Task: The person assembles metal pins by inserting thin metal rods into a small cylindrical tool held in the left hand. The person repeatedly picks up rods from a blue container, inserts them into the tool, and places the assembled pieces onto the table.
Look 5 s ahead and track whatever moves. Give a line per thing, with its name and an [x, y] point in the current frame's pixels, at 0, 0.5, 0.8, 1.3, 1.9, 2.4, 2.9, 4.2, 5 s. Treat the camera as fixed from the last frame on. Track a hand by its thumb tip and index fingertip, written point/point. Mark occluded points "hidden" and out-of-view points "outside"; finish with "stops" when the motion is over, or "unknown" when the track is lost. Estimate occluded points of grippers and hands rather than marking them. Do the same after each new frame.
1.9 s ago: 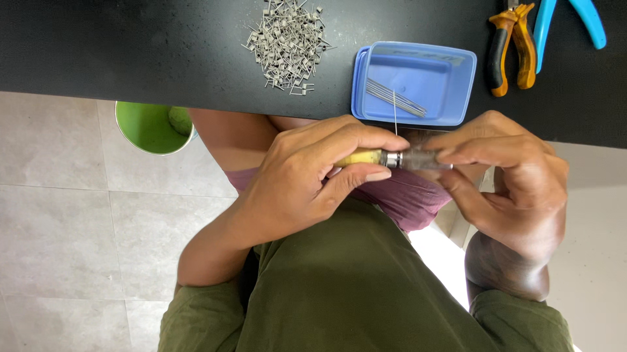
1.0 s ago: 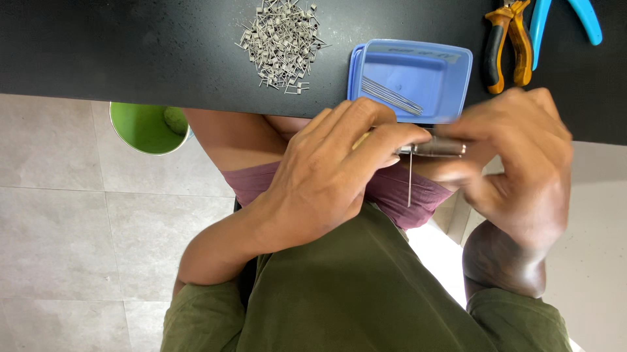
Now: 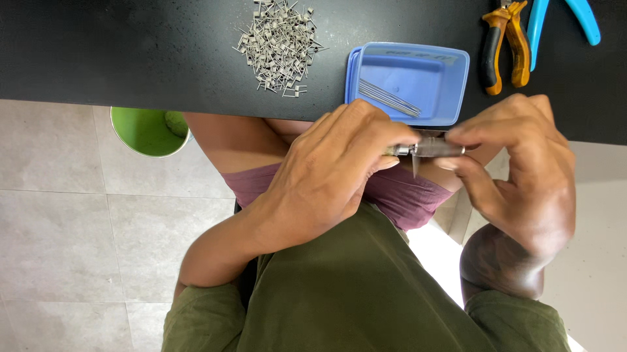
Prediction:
yellow-handled mandrel tool: [392, 150] [395, 150] [376, 140] [213, 80] [347, 166] [355, 193] [369, 215] [367, 172] [377, 154]
dark metal winding cylinder: [440, 148] [444, 148] [438, 150] [453, 114] [471, 75] hidden hidden [430, 172] [438, 155]
thin metal rod: [414, 162] [417, 156] [415, 149] hidden hidden hidden hidden hidden hidden
thin metal rod: hidden hidden hidden hidden [406, 94] [412, 195] [413, 206] [396, 140] [407, 184]
left hand: [393, 146]/[408, 141] [399, 153]/[415, 139] [400, 160]/[371, 130] [239, 39]/[200, 63] [360, 167]/[368, 164] [379, 200]/[389, 198] [385, 233]/[401, 226] [387, 183]/[396, 157] [387, 149]/[415, 143]
right hand: [437, 155]/[461, 138] [429, 161]/[444, 136] [436, 159]/[433, 149] [425, 98]/[427, 86] [428, 110]/[441, 107] [438, 181]/[419, 180] [433, 195]/[414, 195] [429, 179]/[463, 167] [428, 178]/[436, 139]

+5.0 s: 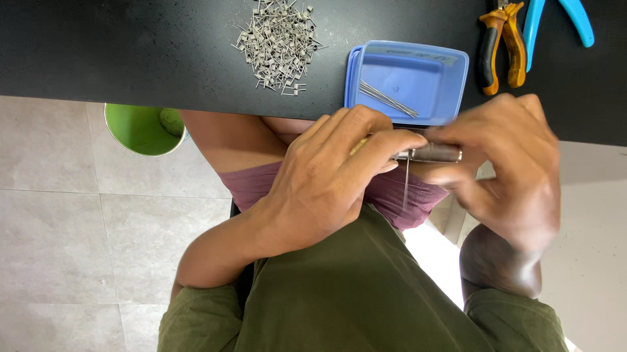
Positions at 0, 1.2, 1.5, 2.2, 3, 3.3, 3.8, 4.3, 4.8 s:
yellow-handled mandrel tool: [377, 151] [372, 146] [398, 152] [228, 87] [358, 180] [360, 189] [367, 201] [348, 158] [359, 165]
dark metal winding cylinder: [437, 153] [443, 153] [444, 150] [488, 107] [489, 96] [479, 111] [463, 136] [446, 162] [427, 166]
thin metal rod: [407, 181] [416, 157] [417, 159] hidden hidden hidden hidden hidden hidden
thin metal rod: hidden hidden hidden hidden hidden [409, 194] [416, 181] [374, 109] [386, 124]
left hand: [387, 146]/[415, 139] [387, 143]/[424, 141] [398, 147]/[415, 142] [245, 59]/[231, 61] [367, 198]/[383, 178] [382, 196]/[390, 192] [386, 219]/[394, 209] [365, 166]/[379, 153] [378, 175]/[391, 151]
right hand: [427, 175]/[434, 137] [471, 156]/[451, 161] [422, 160]/[445, 138] [441, 100]/[430, 91] [445, 133]/[439, 139] [428, 184]/[427, 182] [414, 185]/[422, 188] [425, 177]/[438, 136] [410, 196]/[451, 167]

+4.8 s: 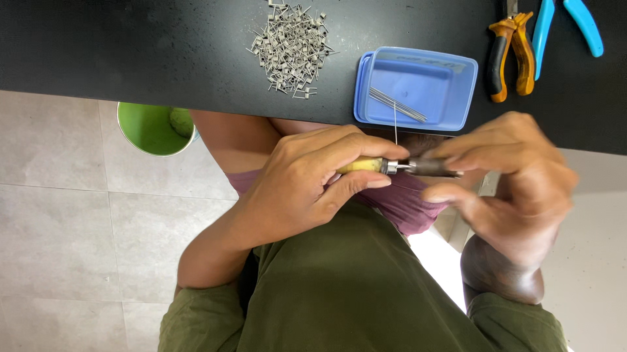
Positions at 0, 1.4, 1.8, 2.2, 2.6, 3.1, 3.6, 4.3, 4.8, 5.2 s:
yellow-handled mandrel tool: [368, 164] [376, 149] [377, 147] [379, 148] [397, 152] [315, 110] [301, 139] [368, 181] [375, 193] [369, 175]
dark metal winding cylinder: [435, 167] [446, 158] [449, 156] [450, 157] [448, 153] [470, 115] hidden hidden hidden [481, 103]
thin metal rod: [396, 125] [413, 177] [417, 165] [423, 160] [423, 156] hidden hidden hidden hidden hidden
thin metal rod: hidden hidden hidden hidden hidden hidden hidden [418, 186] [423, 178] [407, 142]
left hand: [387, 175]/[400, 152] [389, 148]/[425, 147] [392, 146]/[430, 143] [395, 146]/[431, 145] [403, 152]/[409, 145] [341, 91]/[311, 92] [316, 122]/[297, 117] [389, 188]/[395, 185] [393, 209]/[400, 200] [388, 184]/[404, 177]
right hand: [417, 197]/[458, 169] [456, 176]/[452, 154] [474, 157]/[456, 161] [479, 158]/[463, 169] [439, 170]/[449, 149] [454, 132]/[457, 109] [408, 105]/[419, 99] [433, 179]/[430, 176] [420, 180]/[423, 188] [451, 147]/[466, 81]

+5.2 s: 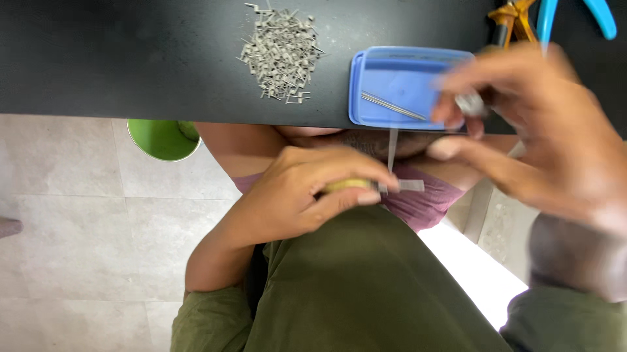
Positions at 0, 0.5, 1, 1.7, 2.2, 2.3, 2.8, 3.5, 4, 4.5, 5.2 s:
yellow-handled mandrel tool: [357, 185] [352, 170] [377, 175] [364, 157] [383, 164] [394, 164] [367, 155] [356, 146] [245, 127] [340, 180] [355, 190]
dark metal winding cylinder: [471, 104] [438, 165] [435, 166] [437, 159] [437, 157] [440, 161] [440, 160] [437, 150] hidden hidden hidden
thin metal rod: [393, 150] [379, 122] [401, 206] [412, 181] [412, 151] [411, 162] [410, 166] [400, 152] hidden hidden hidden
left hand: [375, 194]/[393, 185] [369, 177]/[384, 161] [389, 180]/[395, 158] [382, 157]/[406, 149] [386, 162]/[393, 154] [384, 156]/[412, 147] [377, 153]/[417, 152] [387, 153]/[359, 134] [264, 100]/[235, 106] [360, 186]/[353, 174] [372, 203]/[373, 191]
right hand: [443, 150]/[453, 82] [434, 184]/[470, 157] [444, 180]/[450, 161] [436, 158]/[463, 155] [435, 170]/[457, 144] [460, 172]/[453, 161] [467, 165]/[455, 171] [429, 169]/[429, 138] [404, 116]/[424, 99] [405, 118]/[434, 90] [406, 110]/[445, 87]

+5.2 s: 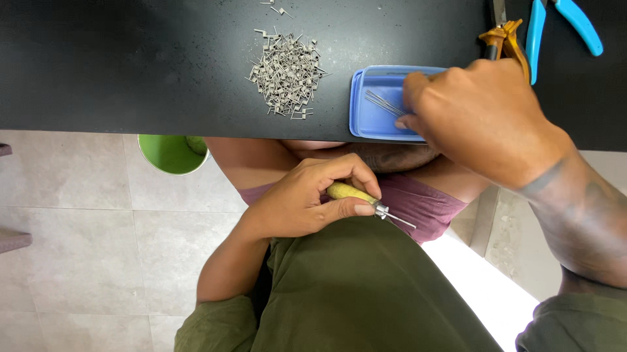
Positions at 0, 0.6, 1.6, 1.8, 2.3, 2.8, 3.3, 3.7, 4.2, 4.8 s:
yellow-handled mandrel tool: [358, 197] [360, 192] [364, 208] [374, 218] [362, 177] [362, 179] [385, 182] [390, 174] [368, 167] [365, 164]
dark metal winding cylinder: hidden [492, 107] hidden hidden [496, 137] [433, 177] [435, 175] [436, 171] stops
thin metal rod: hidden hidden [414, 195] [422, 191] [389, 134] [384, 136] [412, 201] [407, 173] [403, 190] [407, 183]
left hand: [373, 208]/[375, 197] [371, 208]/[386, 193] [384, 221]/[392, 213] [386, 231]/[407, 225] [373, 179]/[389, 172] [377, 188]/[388, 169] [392, 185]/[400, 166] [383, 167]/[406, 158] [379, 164]/[413, 162] [381, 164]/[405, 153]
right hand: [405, 122]/[441, 100] [445, 146]/[444, 146] [418, 192]/[426, 202] [417, 198]/[427, 206] [464, 143]/[474, 118] [423, 199]/[457, 171] [448, 183]/[450, 176] [446, 186]/[452, 162] [454, 178]/[453, 183] [438, 173]/[456, 162]

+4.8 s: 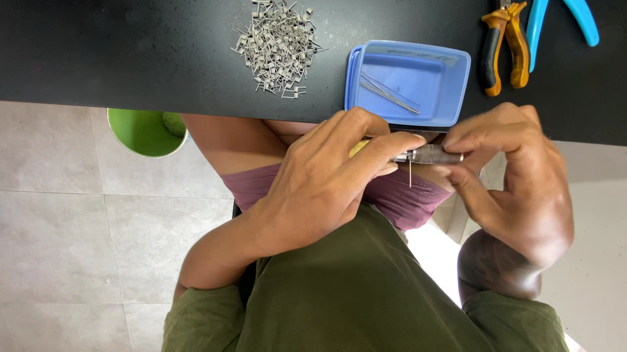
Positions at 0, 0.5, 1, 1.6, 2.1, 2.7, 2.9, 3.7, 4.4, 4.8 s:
yellow-handled mandrel tool: [368, 149] [375, 151] [343, 137] [293, 138] [352, 172] [358, 181] [358, 185] [361, 197] [358, 187] [353, 169]
dark metal winding cylinder: [438, 154] [440, 156] [439, 158] hidden hidden [487, 97] hidden hidden [482, 119] [442, 164]
thin metal rod: [410, 170] [410, 162] [396, 147] hidden hidden hidden hidden hidden hidden hidden
thin metal rod: hidden hidden hidden hidden hidden hidden [415, 192] [408, 188] [399, 149] [382, 123]
left hand: [385, 149]/[414, 137] [390, 148]/[414, 141] [379, 139]/[341, 126] [317, 124]/[286, 120] [370, 181]/[364, 168] [368, 200]/[380, 179] [375, 202]/[385, 188] [383, 209]/[385, 201] [376, 197]/[393, 192] [371, 176]/[385, 166]
right hand: [440, 160]/[462, 149] [413, 169]/[442, 145] [426, 181]/[438, 148] [397, 99]/[423, 97] [396, 101]/[422, 94] [453, 139]/[448, 137] [443, 183]/[440, 185] [413, 187]/[420, 192] [432, 154]/[442, 126] [436, 181]/[473, 156]

